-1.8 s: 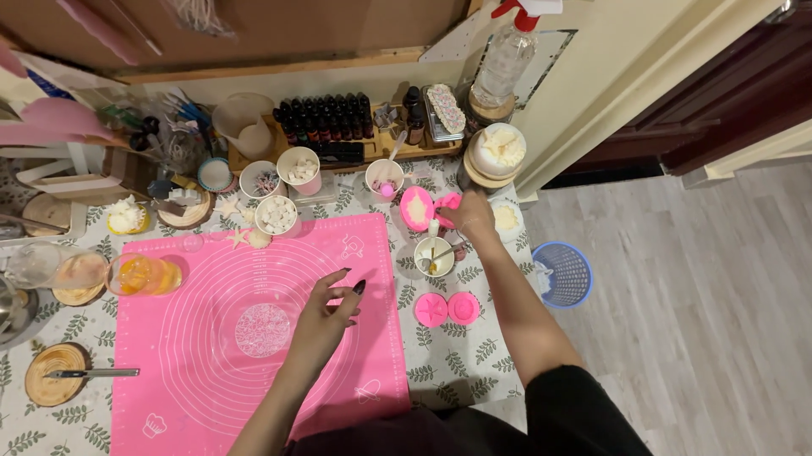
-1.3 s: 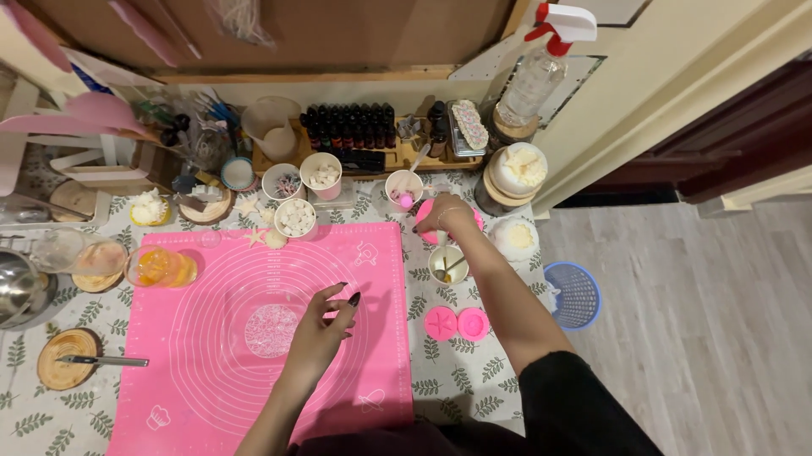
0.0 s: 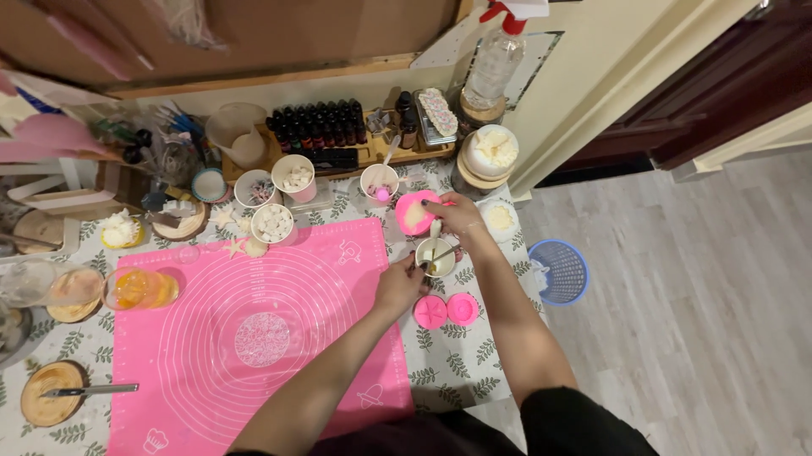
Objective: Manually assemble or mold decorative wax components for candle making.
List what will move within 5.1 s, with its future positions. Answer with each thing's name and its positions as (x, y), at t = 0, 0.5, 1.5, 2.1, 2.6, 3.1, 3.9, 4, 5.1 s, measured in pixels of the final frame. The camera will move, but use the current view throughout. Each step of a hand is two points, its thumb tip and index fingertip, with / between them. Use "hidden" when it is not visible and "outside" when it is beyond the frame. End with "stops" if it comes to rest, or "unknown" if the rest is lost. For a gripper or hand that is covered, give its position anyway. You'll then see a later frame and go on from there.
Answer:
pink oval silicone shell mold: (416, 213) (459, 191) (403, 257) (400, 268) (389, 278) (381, 283) (381, 299) (379, 300) (380, 307)
white wax conch shell: (414, 214) (456, 191) (400, 259) (397, 270) (385, 280) (377, 287) (377, 303) (375, 304) (376, 312)
left hand: (420, 270)/(421, 256) (410, 253)/(408, 239) (375, 250)/(394, 257) (367, 259)/(390, 266) (356, 270)/(380, 282) (346, 273)/(365, 297) (355, 277)/(370, 287) (353, 276)/(369, 286) (346, 280)/(369, 298)
right hand: (426, 207)/(436, 208) (481, 195)/(477, 188) (447, 262)/(447, 250) (422, 293)/(409, 272) (407, 313)/(397, 280) (399, 316)/(391, 284) (409, 292)/(395, 282) stops

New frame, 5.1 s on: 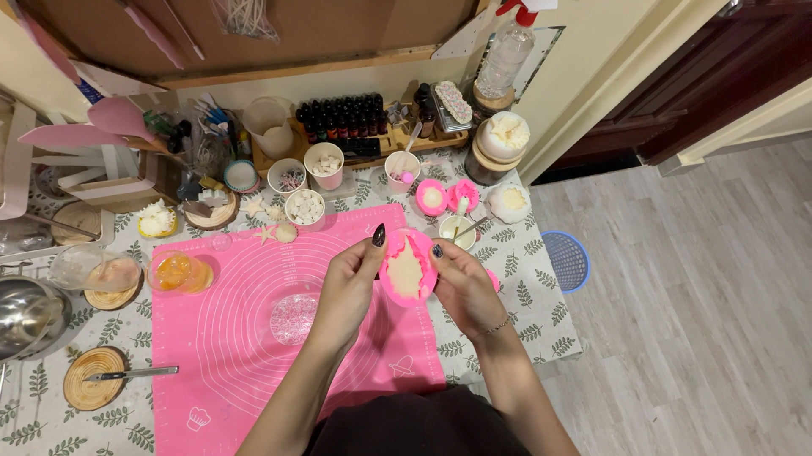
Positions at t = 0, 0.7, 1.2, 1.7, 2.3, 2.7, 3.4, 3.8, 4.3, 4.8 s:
pink oval silicone shell mold: (407, 267) (411, 265) (404, 243) (399, 245) (397, 257) (404, 254) (407, 267) (411, 273) (412, 276) (401, 272)
white wax conch shell: (405, 271) (409, 265) (406, 245) (397, 246) (390, 254) (403, 254) (405, 271) (447, 250) (453, 232) (452, 227)
left hand: (379, 240)/(399, 258) (380, 242)/(400, 255) (371, 236)/(384, 230) (362, 240)/(379, 245) (371, 263)/(381, 270) (373, 252)/(389, 257) (382, 253)/(389, 253) (382, 257)/(392, 261) (384, 258)/(394, 260) (370, 260)/(380, 254)
right hand: (437, 253)/(418, 244) (438, 250)/(418, 245) (427, 271)/(412, 250) (427, 271)/(411, 255) (424, 269)/(408, 259) (426, 270)/(416, 261) (420, 285)/(414, 258) (452, 265)/(448, 241) (485, 238)/(461, 243) (476, 239)/(457, 237)

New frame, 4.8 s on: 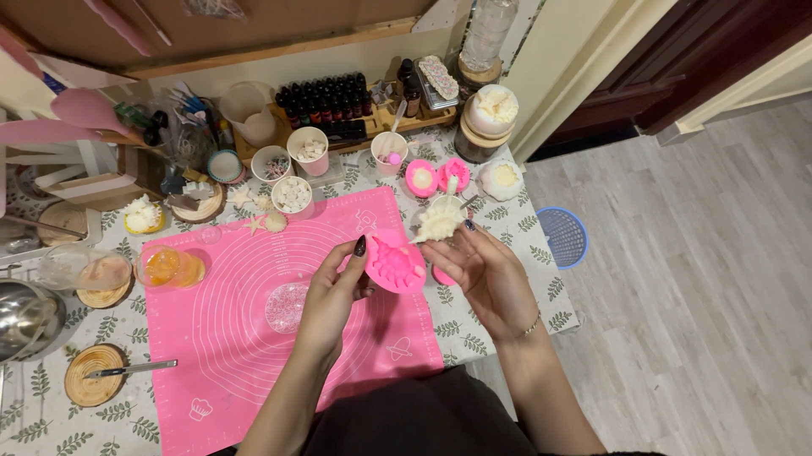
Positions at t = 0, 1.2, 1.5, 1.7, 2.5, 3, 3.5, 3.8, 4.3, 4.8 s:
pink oval silicone shell mold: (395, 263) (213, 298) (171, 307) (147, 310) (139, 308) (256, 269) (338, 267) (361, 265) (383, 265) (388, 232)
white wax conch shell: (440, 218) (206, 235) (242, 231) (272, 248) (245, 241) stops
gold scraping tool with white handle: (452, 189) (452, 189) (452, 189) (452, 189) (452, 189) (452, 189) (452, 189) (452, 189) (450, 205) (513, 196)
left hand: (362, 253)/(373, 246) (166, 307)/(184, 296) (117, 322)/(142, 303) (89, 329)/(116, 306) (90, 335)/(114, 316) (209, 264)/(249, 254) (298, 250)/(332, 245) (326, 250)/(355, 246) (352, 252)/(379, 248) (399, 258)/(383, 217)
right hand: (470, 228)/(450, 226) (291, 243)/(280, 234) (292, 242)/(287, 240) (297, 253)/(294, 252) (276, 245)/(285, 241) (393, 248)/(398, 237) (486, 205)/(494, 195) (471, 205)/(473, 206) (451, 206)/(460, 189) (530, 198)/(529, 195)

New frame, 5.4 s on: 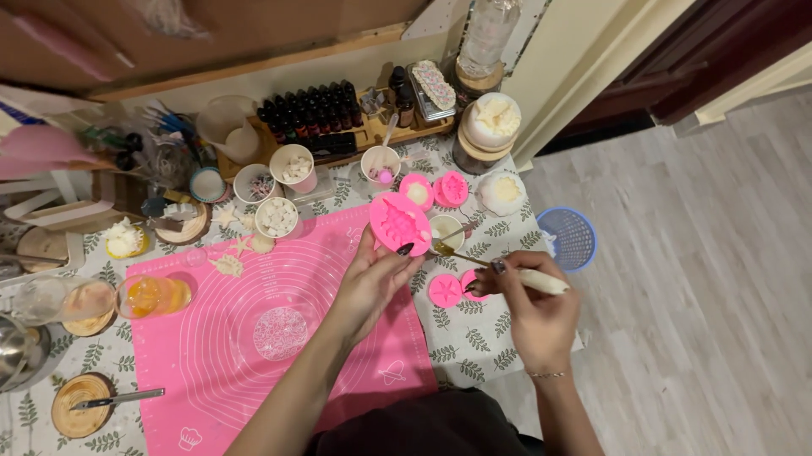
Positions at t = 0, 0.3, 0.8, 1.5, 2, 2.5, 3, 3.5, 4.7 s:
pink oval silicone shell mold: (400, 224) (413, 227) (422, 230) (418, 245) (415, 242) (420, 246) (424, 250) (429, 248) (431, 242)
gold scraping tool with white handle: (500, 267) (494, 267) (499, 264) (493, 253) (480, 255) (478, 256) (470, 260) (470, 259) (472, 248)
left hand: (403, 254)/(391, 213) (415, 256)/(400, 214) (422, 257)/(412, 218) (414, 264)/(410, 233) (412, 258)/(410, 232) (414, 259)/(421, 237) (419, 263)/(420, 237) (423, 268)/(419, 234) (429, 268)/(424, 231)
right hand: (502, 266)/(499, 264) (492, 267)/(488, 266) (492, 266)/(488, 264) (494, 250)/(492, 247) (475, 259)/(474, 256) (476, 258)/(474, 255) (472, 261)/(470, 260) (474, 260)/(471, 258) (471, 250)/(468, 250)

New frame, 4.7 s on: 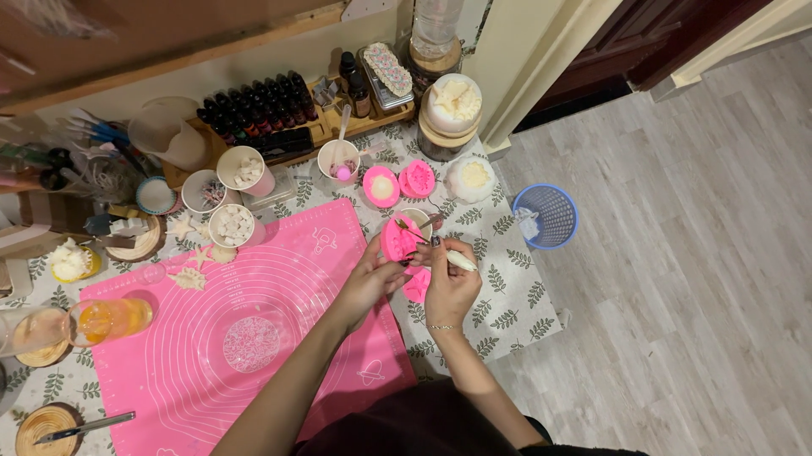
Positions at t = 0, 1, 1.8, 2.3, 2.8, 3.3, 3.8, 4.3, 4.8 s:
pink oval silicone shell mold: (400, 237) (402, 250) (399, 252) (390, 245) (388, 244) (393, 245) (388, 241) (391, 244) (398, 253)
gold scraping tool with white handle: (435, 246) (440, 253) (450, 249) (445, 267) (445, 278) (442, 276) (453, 278) (456, 265) (452, 259)
left hand: (398, 266)/(393, 226) (398, 274)/(397, 243) (394, 268)/(392, 238) (363, 236)/(391, 242) (364, 238)/(385, 236) (370, 238)/(393, 238) (364, 238)/(386, 234) (370, 241)/(390, 238) (374, 245)/(396, 246)
right hand: (439, 245)/(437, 244) (442, 253)/(440, 251) (451, 241)/(448, 241) (443, 266)/(442, 266) (444, 277)/(443, 278) (442, 275)/(439, 275) (457, 275)/(455, 273) (458, 262)/(455, 262) (456, 260)/(454, 256)

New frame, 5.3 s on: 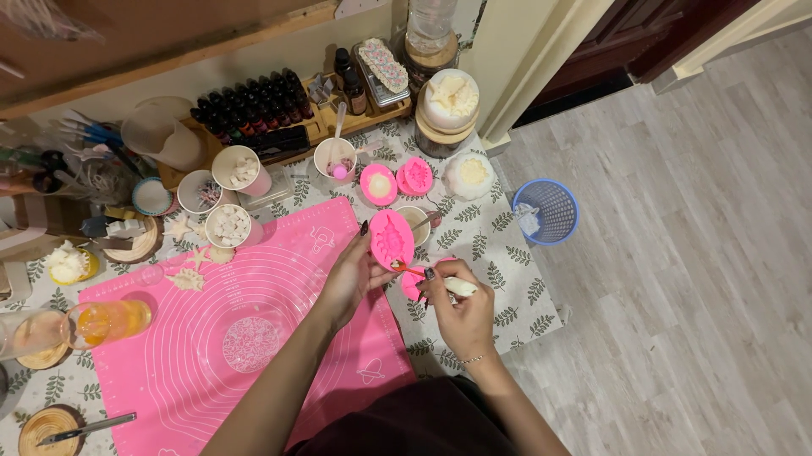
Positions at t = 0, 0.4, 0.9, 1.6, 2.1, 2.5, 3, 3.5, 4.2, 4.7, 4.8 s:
pink oval silicone shell mold: (391, 241) (395, 241) (396, 240) (390, 233) (402, 207) (407, 199) (407, 203) (397, 197) stops
gold scraping tool with white handle: (434, 277) (440, 269) (446, 274) (455, 274) (438, 236) (445, 239) (441, 245) (432, 246) (433, 237) stops
left hand: (366, 232)/(387, 235) (369, 233)/(392, 235) (371, 235)/(392, 233) (363, 231)/(377, 222) (383, 202)/(393, 188) (393, 202)/(401, 186) (397, 204)/(403, 186) (386, 199)/(394, 185) (385, 201)/(390, 181) stops
right hand: (434, 275)/(433, 277) (443, 269)/(440, 268) (450, 270)/(447, 271) (454, 271)/(453, 269) (439, 246)/(431, 228) (447, 253)/(439, 236) (439, 255)/(432, 238) (439, 269)/(425, 245) (434, 248)/(429, 230) stops

